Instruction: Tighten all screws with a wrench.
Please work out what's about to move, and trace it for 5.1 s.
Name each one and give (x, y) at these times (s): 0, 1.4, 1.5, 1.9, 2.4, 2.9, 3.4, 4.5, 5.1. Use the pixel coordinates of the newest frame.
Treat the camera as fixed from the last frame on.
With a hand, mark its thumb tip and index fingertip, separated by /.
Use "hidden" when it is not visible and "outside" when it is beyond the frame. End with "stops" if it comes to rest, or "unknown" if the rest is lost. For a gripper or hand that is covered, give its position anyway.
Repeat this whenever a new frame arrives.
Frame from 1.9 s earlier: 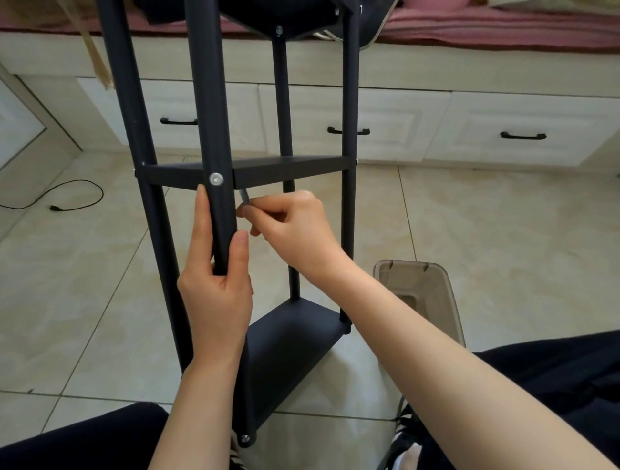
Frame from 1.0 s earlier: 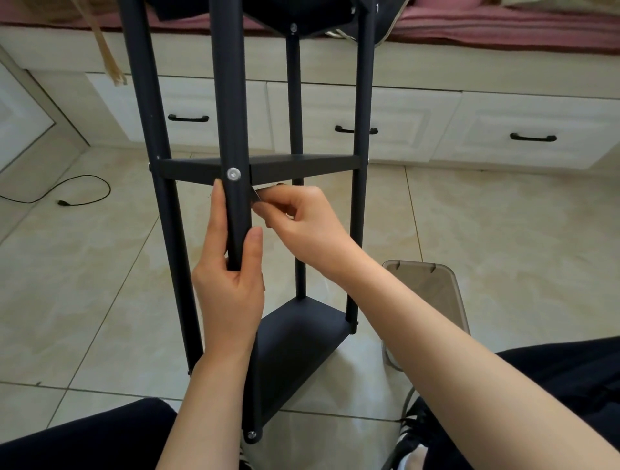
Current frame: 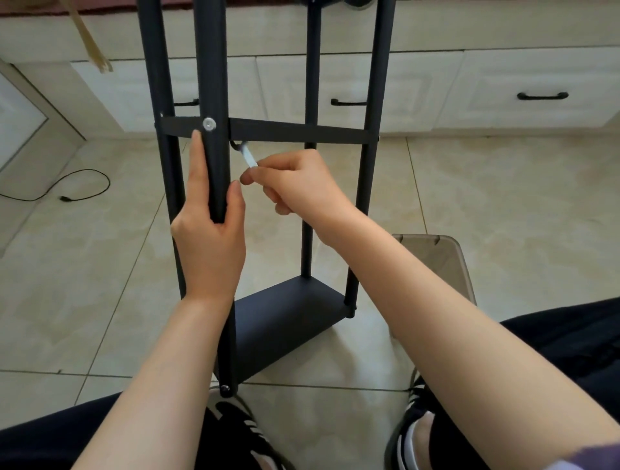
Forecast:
small metal wrench: (248, 157) (251, 150) (251, 149) (242, 151) (246, 156) (251, 162) (238, 156) hidden (261, 165)
left hand: (228, 184)/(189, 139) (235, 182)/(196, 134) (235, 181)/(197, 132) (235, 185)/(197, 140) (239, 187)/(200, 139) (237, 188)/(198, 141) (229, 189)/(187, 141) (244, 189)/(208, 141) (247, 187)/(211, 137)
right hand: (253, 169)/(243, 181) (261, 156)/(246, 165) (260, 155)/(246, 166) (246, 161)/(237, 168) (239, 153)/(232, 166) (259, 174)/(250, 191) (246, 167)/(239, 185) (241, 157)/(238, 178) (268, 179)/(261, 195)

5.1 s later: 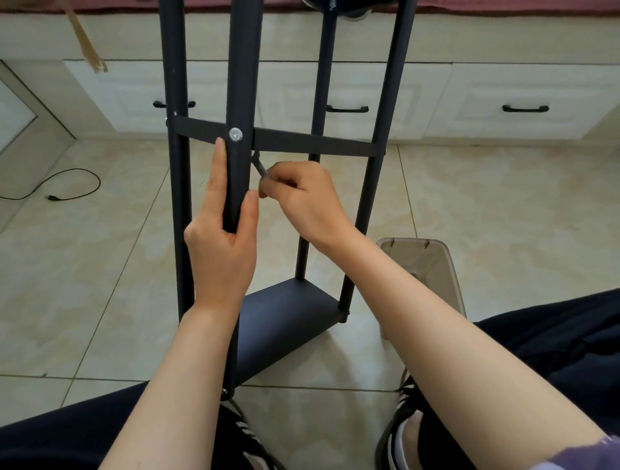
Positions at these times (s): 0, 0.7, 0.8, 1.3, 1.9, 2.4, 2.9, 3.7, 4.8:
black three-tier shelf: (277, 141) (280, 141) (280, 141) (284, 142) (284, 142) (286, 142) (277, 142) (259, 142) (277, 154)
small metal wrench: (260, 168) (263, 160) (260, 160) (263, 156) (264, 158) (265, 159) (257, 163) (227, 156) (415, 279)
left hand: (247, 189)/(213, 139) (252, 191)/(216, 142) (251, 192)/(213, 144) (252, 190)/(218, 142) (252, 194)/(218, 147) (255, 192)/(221, 147) (247, 191)/(211, 143) (225, 189)/(184, 145) (259, 212)/(219, 168)
right hand: (266, 181)/(259, 197) (266, 170)/(259, 188) (264, 169)/(255, 186) (270, 163)/(261, 175) (253, 158)/(249, 180) (269, 170)/(261, 182) (265, 170)/(254, 188) (230, 162)/(223, 168) (419, 288)/(419, 301)

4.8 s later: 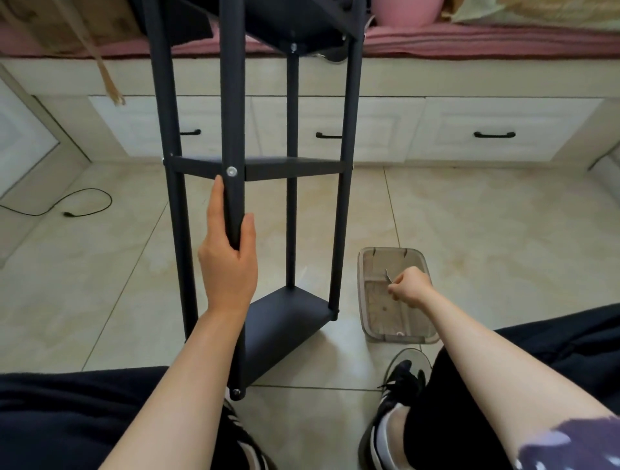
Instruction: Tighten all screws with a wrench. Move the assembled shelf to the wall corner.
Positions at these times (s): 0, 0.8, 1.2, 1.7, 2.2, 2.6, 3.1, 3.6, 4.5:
black three-tier shelf: (262, 169) (251, 168) (256, 177) (261, 173) (263, 169) (261, 170) (260, 160) (250, 82) (235, 5)
small metal wrench: (388, 279) (364, 290) (364, 290) (364, 290) (364, 290) (364, 290) (364, 290) hidden hidden
left hand: (248, 214)/(217, 179) (241, 221)/(206, 184) (238, 240)/(205, 199) (199, 172)/(176, 173) (191, 199)/(182, 201) (161, 126)/(156, 128) (128, 67)/(102, 54) (155, 1)/outside outside/(141, 25)
right hand: (395, 290)/(395, 301) (348, 157)/(357, 164) (346, 142)/(353, 126) (350, 150)/(355, 129) (344, 145)/(349, 127) (345, 153)/(350, 142) (350, 15)/outside outside outside/(332, 13)

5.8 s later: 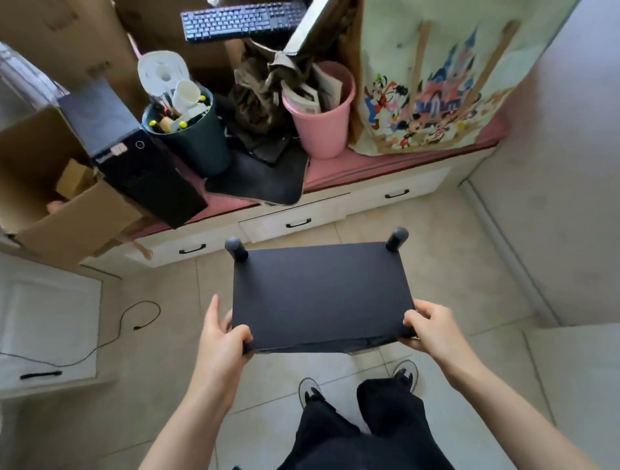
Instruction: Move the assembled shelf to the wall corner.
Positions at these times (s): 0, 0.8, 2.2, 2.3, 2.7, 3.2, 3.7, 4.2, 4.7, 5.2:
black three-tier shelf: (322, 300) (616, 248) (548, 150) (541, 153) (536, 167) (533, 169) (526, 176) (537, 163) (542, 157) (552, 152)
left hand: (246, 336)/(219, 290) (533, 241)/(539, 218) (502, 147)/(492, 138) (495, 151)/(487, 141) (490, 164)/(485, 151) (490, 156)/(467, 156) (509, 175)/(486, 171) (526, 164)/(497, 149) (531, 158)/(506, 140) (538, 124)/(534, 99)
right hand: (408, 323)/(405, 328) outside (594, 172)/(598, 170) (584, 175)/(588, 173) (573, 197)/(579, 192) (567, 193)/(571, 184) (539, 163)/(535, 158) (552, 155)/(550, 150) (560, 153)/(564, 150) (586, 167)/(588, 164)

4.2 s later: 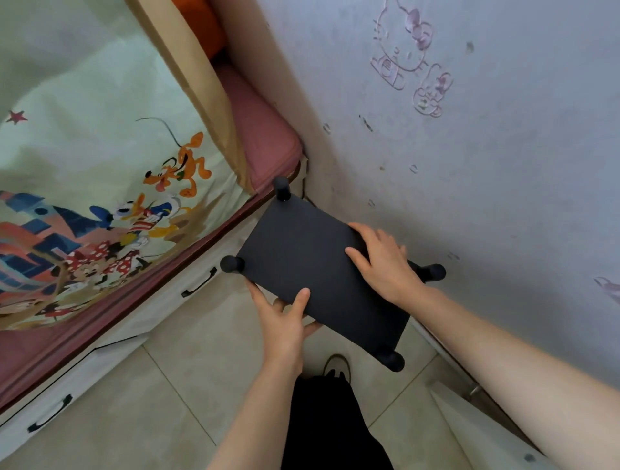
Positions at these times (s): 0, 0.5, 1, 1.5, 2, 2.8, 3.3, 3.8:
black three-tier shelf: (327, 273) (335, 249) (345, 246) (350, 250) (335, 241) (335, 215) stops
left hand: (304, 289)/(245, 269) (315, 260)/(262, 228) (286, 214)/(249, 158) (310, 170)/(285, 172) (306, 154)/(286, 168) (292, 163)/(282, 144) (262, 173)/(263, 157) (256, 172)/(267, 161)
right hand: (349, 244)/(348, 223) (364, 231)/(374, 209) (407, 282)/(411, 264) (456, 269)/(434, 290) (442, 252)/(403, 265) (441, 230)/(403, 241) (363, 284)/(371, 273) (364, 291)/(377, 271)

